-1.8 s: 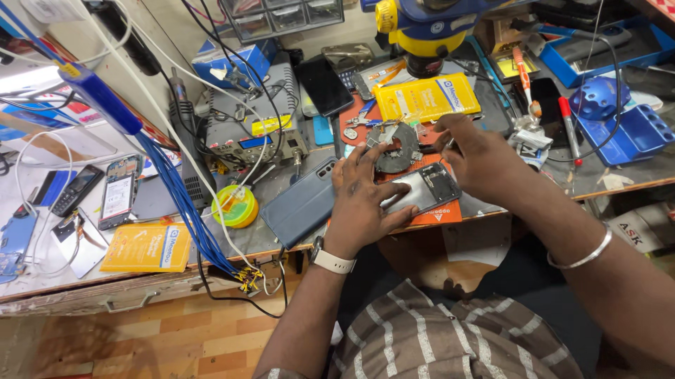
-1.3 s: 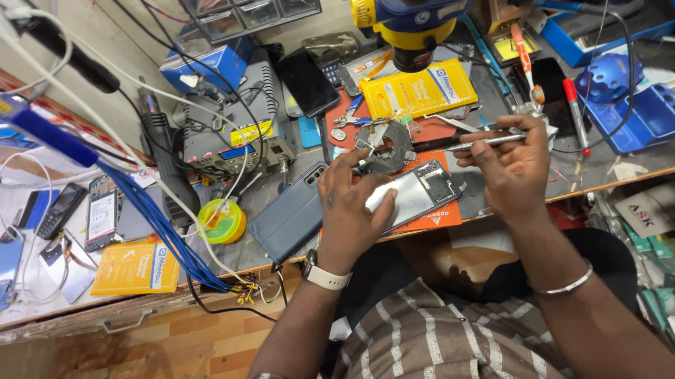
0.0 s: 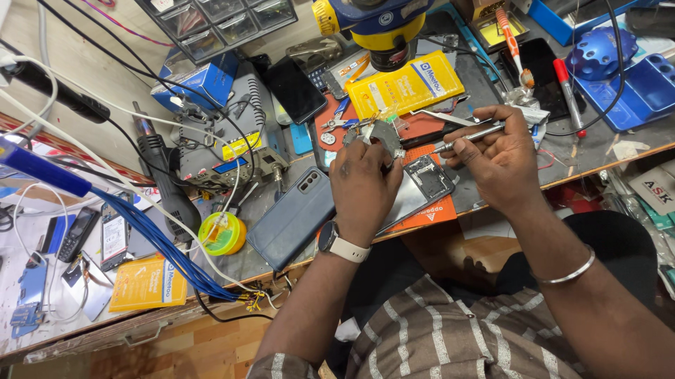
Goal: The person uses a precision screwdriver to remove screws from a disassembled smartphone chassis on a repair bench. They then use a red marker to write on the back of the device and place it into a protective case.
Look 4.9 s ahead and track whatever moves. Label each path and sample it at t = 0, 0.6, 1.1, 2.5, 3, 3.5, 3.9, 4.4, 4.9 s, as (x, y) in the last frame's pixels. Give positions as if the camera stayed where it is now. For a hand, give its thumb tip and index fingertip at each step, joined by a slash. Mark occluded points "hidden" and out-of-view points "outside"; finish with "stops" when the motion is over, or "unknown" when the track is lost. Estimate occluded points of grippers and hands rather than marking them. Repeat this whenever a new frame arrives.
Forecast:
silver precision screwdriver: (469, 138) (447, 162) (435, 178) (413, 210) (381, 249) (389, 260) (391, 270) (395, 281) (402, 280)
disassembled smartphone chassis: (411, 193) (411, 193) (411, 193) (411, 193) (411, 193) (411, 193) (411, 193) (411, 193) (364, 287)
left hand: (400, 162)/(386, 161) (370, 193)/(371, 184) (367, 208)/(367, 201) (331, 238)/(321, 219) (330, 251)/(321, 231) (342, 260)/(334, 239) (346, 268)/(336, 247) (349, 281)/(336, 253) (365, 316)/(360, 292)
right hand: (460, 142)/(477, 115) (438, 167)/(455, 141) (427, 182)/(443, 157) (407, 213)/(422, 191) (374, 255)/(388, 234) (382, 263)/(396, 245) (385, 275)/(399, 255) (388, 284)/(404, 265) (398, 288)/(399, 254)

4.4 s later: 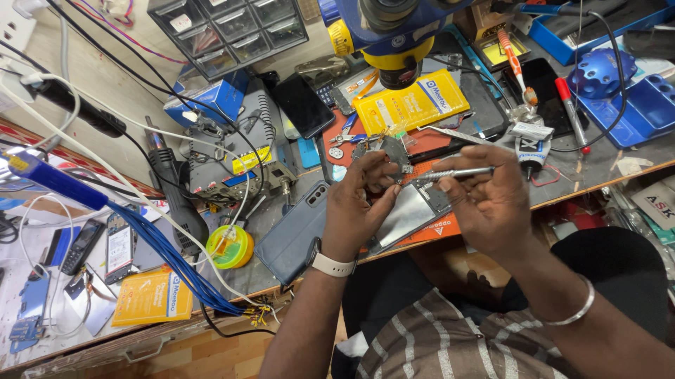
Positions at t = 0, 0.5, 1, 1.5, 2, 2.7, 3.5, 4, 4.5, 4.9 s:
silver precision screwdriver: (456, 174) (461, 180) (446, 196) (428, 217) (423, 243) (432, 277) (457, 234) (431, 228) stops
disassembled smartphone chassis: (408, 213) (407, 214) (400, 218) (402, 223) (392, 246) (406, 259) stops
left hand: (398, 188)/(383, 155) (415, 236)/(407, 210) (407, 238)/(403, 210) (410, 244)/(405, 215) (387, 246)/(379, 224) (388, 253)/(382, 243) (386, 247)/(384, 243) (392, 239)/(390, 231) stops
right hand: (446, 182)/(467, 151) (455, 192)/(458, 146) (443, 214)/(438, 170) (424, 230)/(420, 202) (420, 252)/(418, 222) (419, 286)/(420, 258) (438, 239)/(459, 215) (420, 233)/(434, 217) (420, 234)/(436, 216) (415, 231)/(431, 214)

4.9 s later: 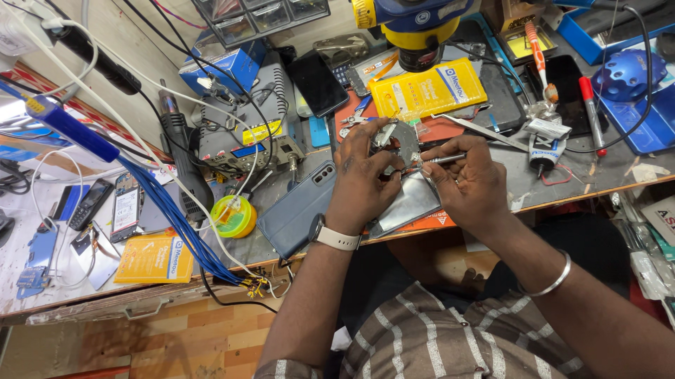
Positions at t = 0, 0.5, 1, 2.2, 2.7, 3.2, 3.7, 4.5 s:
silver precision screwdriver: (441, 160) (447, 161) (449, 166) (499, 160) (491, 183) (475, 182) (461, 186) hidden
left hand: (398, 179)/(398, 168) (405, 180)/(404, 167) (406, 184)/(401, 171) (403, 184)/(396, 157) (430, 219)/(439, 204) (427, 217)/(435, 202) (423, 218)/(430, 204) (418, 227)/(427, 212)
right hand: (426, 166)/(445, 147) (436, 168)/(456, 148) (438, 172)/(461, 154) (478, 167)/(513, 134) (479, 191)/(493, 155) (466, 196)/(471, 159) (453, 197)/(452, 167) (439, 200)/(447, 176)

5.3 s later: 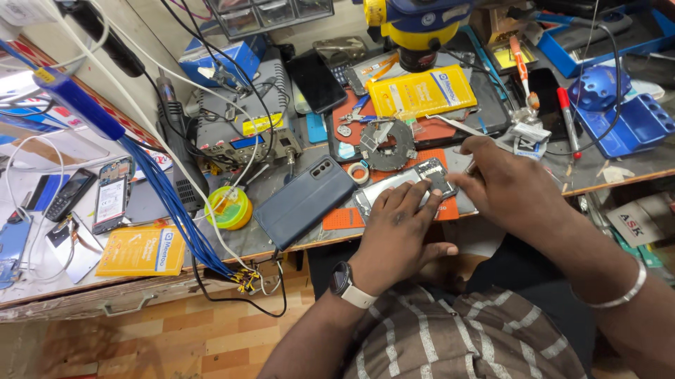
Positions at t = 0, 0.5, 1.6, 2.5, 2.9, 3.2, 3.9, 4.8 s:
silver precision screwdriver: (468, 168) (471, 164) (514, 130) (429, 131) (422, 134) (424, 135) (422, 138) (433, 141)
left hand: (455, 253)/(437, 190) (454, 253)/(436, 193) (399, 139)/(394, 135) (384, 128)/(371, 137) (382, 134)/(370, 139) (382, 136)/(372, 139) (381, 140)/(373, 139) (393, 154)/(387, 149)
right hand: (455, 179)/(465, 150) (468, 175)/(473, 146) (505, 131)/(524, 113) (423, 136)/(438, 119) (416, 140)/(429, 124) (418, 140)/(432, 126) (417, 144)/(430, 128) (428, 146)/(443, 126)

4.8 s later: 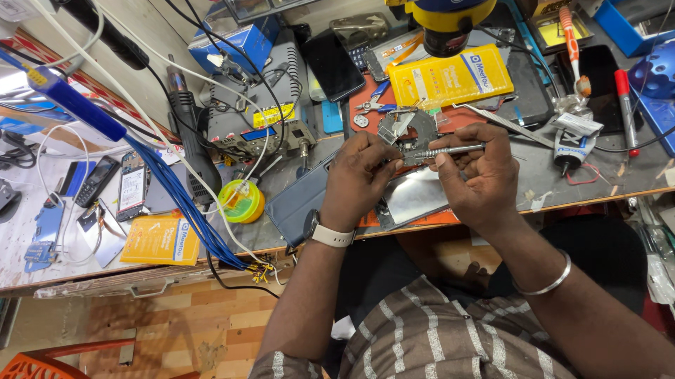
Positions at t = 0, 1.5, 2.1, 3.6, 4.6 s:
silver precision screwdriver: (448, 151) (486, 137) (496, 138) (472, 158) (488, 155)
left hand: (401, 165)/(395, 158) (407, 178)/(396, 154) (429, 175)/(417, 149) (414, 175)/(404, 158) (420, 174)/(421, 164)
right hand: (442, 157)/(462, 134) (476, 143)/(496, 112) (490, 142)/(507, 114) (467, 164)/(484, 147) (478, 164)/(500, 143)

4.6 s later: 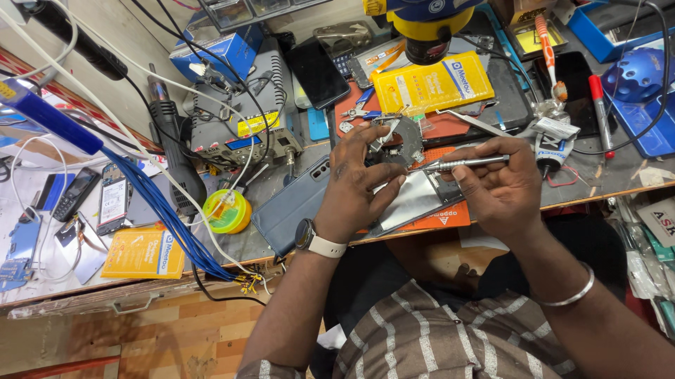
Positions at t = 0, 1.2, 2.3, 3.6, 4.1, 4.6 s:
silver precision screwdriver: (468, 162) (465, 166) (464, 166) (466, 154) (439, 155) (424, 152)
left hand: (402, 182)/(403, 172) (407, 190)/(408, 180) (407, 192)/(405, 181) (395, 168)/(375, 145) (394, 168)/(376, 144) (394, 176)/(373, 150)
right hand: (458, 171)/(479, 151) (458, 174)/(475, 150) (457, 175)/(475, 147) (458, 161)/(478, 127) (433, 166)/(436, 140) (416, 165)/(420, 142)

